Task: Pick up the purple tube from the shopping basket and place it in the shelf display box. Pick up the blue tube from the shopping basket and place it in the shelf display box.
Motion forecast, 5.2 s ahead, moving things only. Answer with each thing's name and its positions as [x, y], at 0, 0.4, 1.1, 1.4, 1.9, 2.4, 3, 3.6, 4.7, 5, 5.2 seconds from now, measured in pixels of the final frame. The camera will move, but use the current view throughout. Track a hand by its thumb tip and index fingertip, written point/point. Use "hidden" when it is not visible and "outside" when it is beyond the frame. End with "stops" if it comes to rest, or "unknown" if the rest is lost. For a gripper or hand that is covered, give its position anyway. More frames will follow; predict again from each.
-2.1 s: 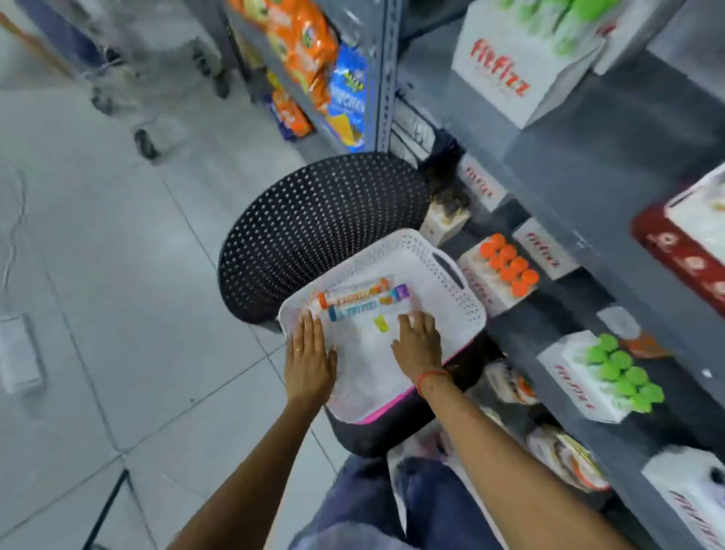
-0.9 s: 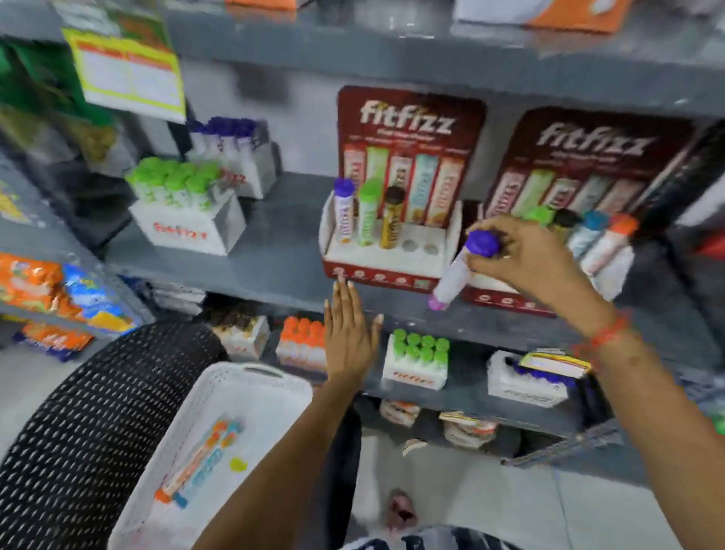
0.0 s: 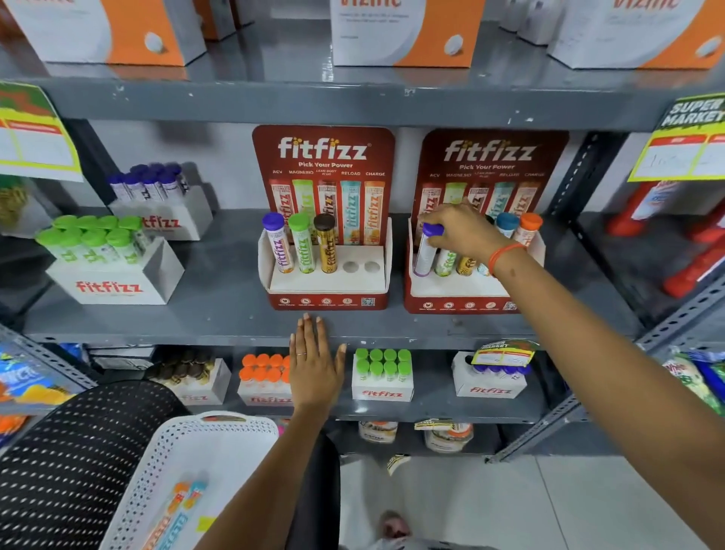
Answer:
light blue tube with blue cap: [179, 522] [179, 522] [179, 522] [179, 522] [179, 522] [179, 522] [194, 525] [231, 442] [349, 237] [349, 241] [351, 244]
left hand: [342, 344]/[315, 321] [341, 345]/[315, 320] [341, 346]/[315, 322] [341, 345]/[315, 322] [333, 343]/[308, 320] outside outside [193, 499]/[159, 493] [294, 329]/[258, 308] stops
right hand: [429, 240]/[423, 218] [427, 238]/[419, 206] [437, 232]/[419, 210] [429, 232]/[423, 215] [388, 233]/[395, 200] [190, 485]/[181, 469] outside [238, 448]/[227, 432] [349, 220]/[340, 197] [346, 229]/[339, 210] [350, 234]/[340, 211]

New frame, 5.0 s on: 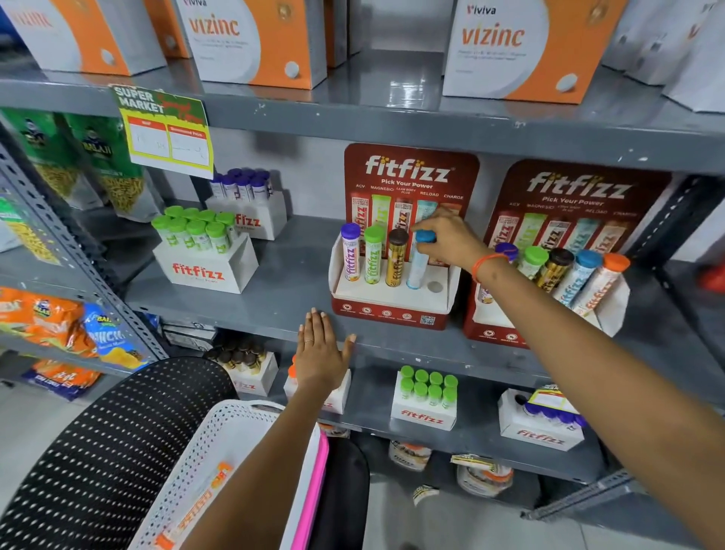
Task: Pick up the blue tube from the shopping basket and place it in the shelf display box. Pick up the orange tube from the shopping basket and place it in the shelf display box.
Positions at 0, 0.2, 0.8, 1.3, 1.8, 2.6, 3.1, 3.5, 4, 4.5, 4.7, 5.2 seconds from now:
white tube with orange cap: [195, 507] [195, 507] [195, 507] [195, 507] [195, 507] [196, 504] [226, 506] [257, 471] [416, 286] [444, 258] [442, 264] [443, 264]
left hand: [353, 336]/[321, 310] [354, 335]/[322, 310] [353, 336]/[322, 310] [353, 335]/[321, 310] [349, 332]/[317, 309] outside outside [212, 540]/[179, 547] [357, 340]/[323, 326] [361, 335]/[328, 313] stops
right hand: [419, 246]/[414, 227] [422, 251]/[415, 229] [417, 252]/[423, 226] [417, 253]/[424, 228] [402, 243]/[411, 216] [182, 545]/[167, 532] [223, 542]/outside [267, 469]/[256, 469] [428, 284]/[414, 258] [455, 243]/[446, 217] [441, 254]/[436, 231] [439, 249]/[447, 233]

